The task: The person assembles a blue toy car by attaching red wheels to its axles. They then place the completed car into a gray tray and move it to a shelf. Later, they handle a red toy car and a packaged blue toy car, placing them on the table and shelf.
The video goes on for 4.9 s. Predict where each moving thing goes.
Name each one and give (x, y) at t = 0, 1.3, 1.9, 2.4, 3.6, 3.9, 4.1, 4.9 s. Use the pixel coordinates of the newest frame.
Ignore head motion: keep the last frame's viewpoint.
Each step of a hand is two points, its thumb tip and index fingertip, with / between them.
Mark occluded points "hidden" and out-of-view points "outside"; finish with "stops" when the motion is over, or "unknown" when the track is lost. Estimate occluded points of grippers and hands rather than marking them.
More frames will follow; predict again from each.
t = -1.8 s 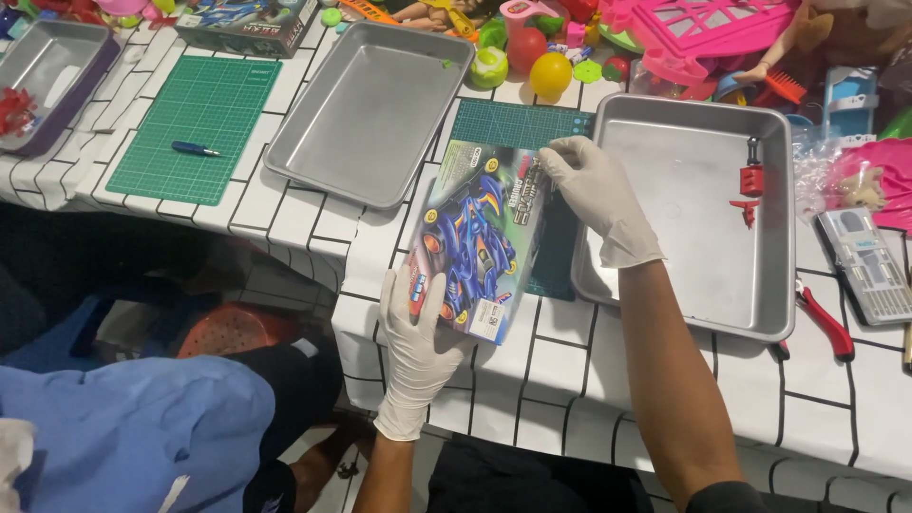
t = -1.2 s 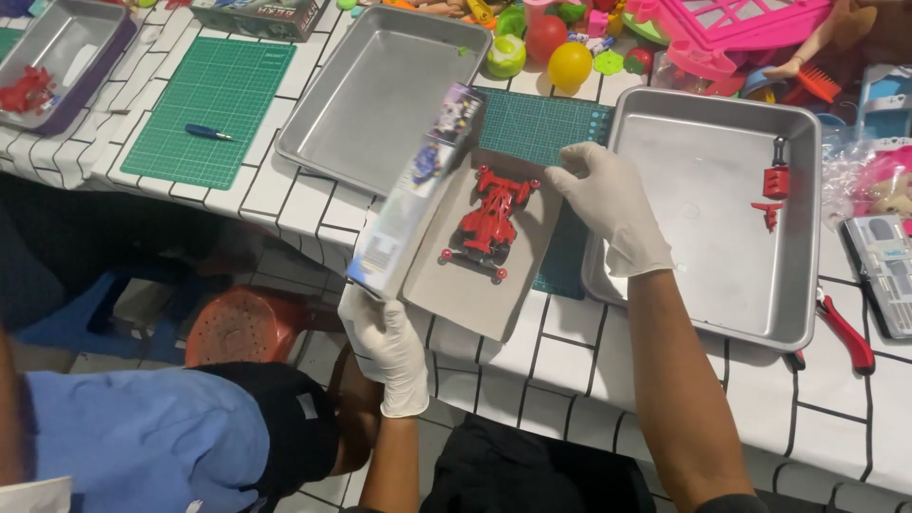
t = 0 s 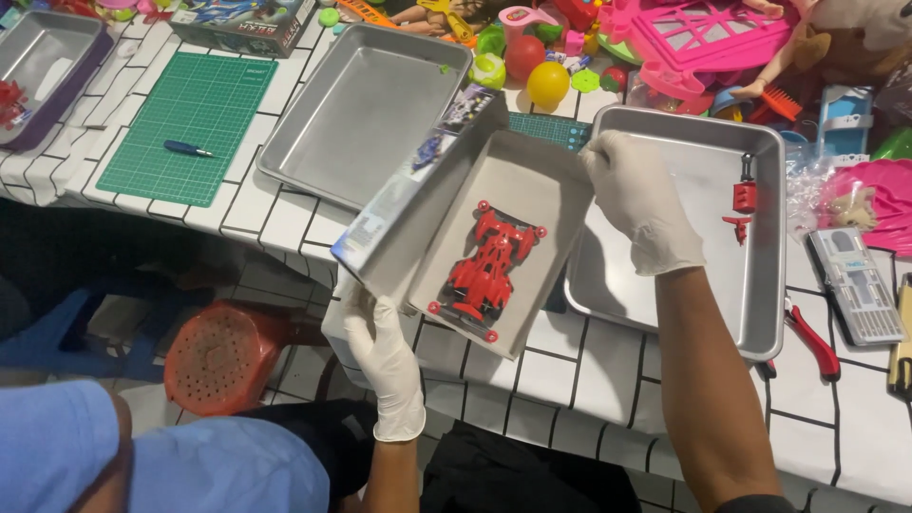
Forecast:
gray cardboard box with red toy car: (502, 242) (493, 214) (473, 240) (542, 264) outside outside hidden hidden
left hand: (382, 292)/(361, 273) (404, 301)/(401, 281) (413, 298)/(384, 292) (453, 329)/(458, 317) outside outside unknown
right hand: (592, 154)/(587, 154) (604, 145)/(593, 154) (586, 178)/(582, 171) (656, 294)/(679, 211) outside unknown

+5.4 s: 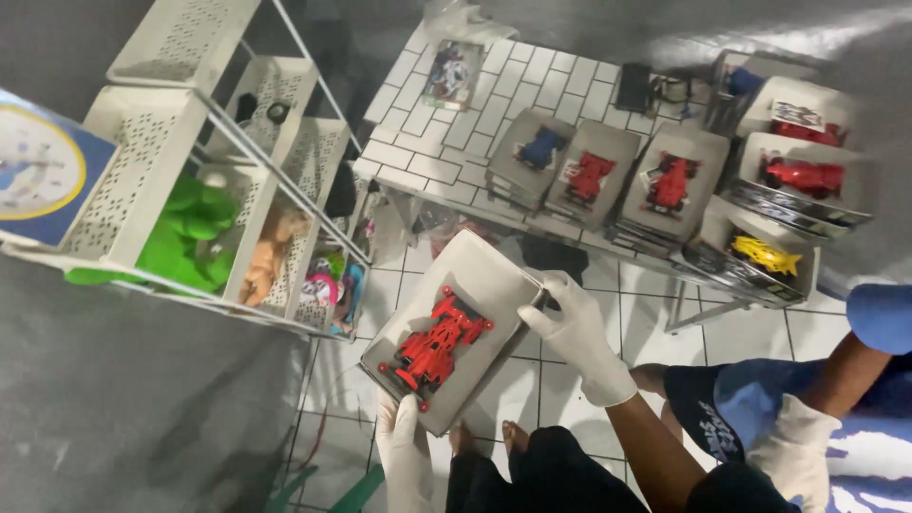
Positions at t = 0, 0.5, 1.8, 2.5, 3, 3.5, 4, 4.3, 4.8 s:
gray cardboard box with red toy car: (450, 331) (486, 233) (556, 83) (613, 77) (643, 141) (650, 127) stops
left hand: (413, 394)/(389, 363) (439, 268)/(432, 242) (536, 83)/(518, 83) (564, 77)/(561, 70) (592, 142)/(591, 146) (604, 110)/(597, 118) (469, 154)/(454, 174) (508, 151)/(511, 164) (518, 147)/(512, 168)
right hand: (531, 311)/(525, 272) (576, 220)/(572, 213) (603, 91)/(609, 89) (654, 81)/(664, 77) (687, 128)/(688, 132) (679, 128)/(687, 133) (651, 104)/(651, 102) (612, 153)/(610, 138) (602, 150)/(599, 145)

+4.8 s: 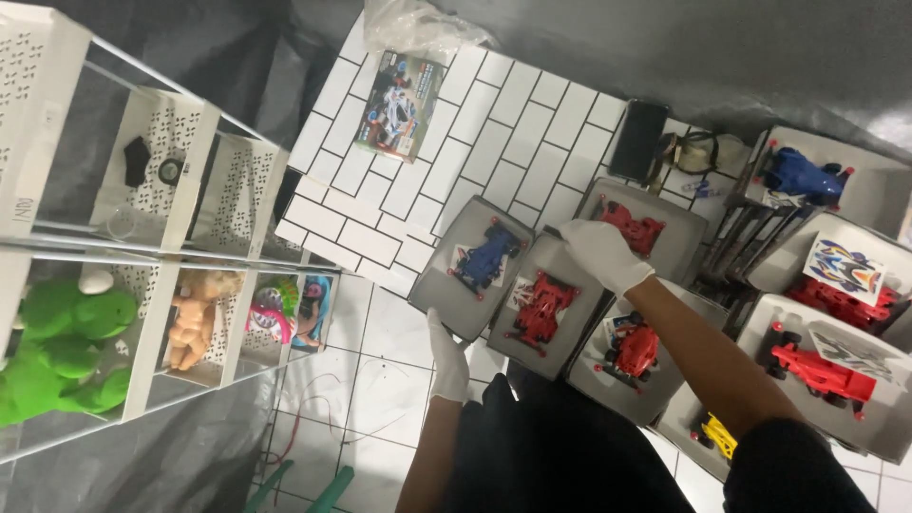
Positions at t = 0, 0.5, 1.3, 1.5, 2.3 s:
gray cardboard box with blue toy car: (472, 266) (471, 266) (468, 264) (467, 264) (460, 289)
left hand: (432, 302)/(436, 300) (495, 342)/(486, 339) (439, 321)/(420, 315) (453, 310)/(430, 308) (423, 370)/(414, 359)
right hand: (570, 249)/(567, 238) (568, 240)/(573, 224) (511, 223)/(522, 223) (505, 224)/(511, 224) (547, 271)/(545, 252)

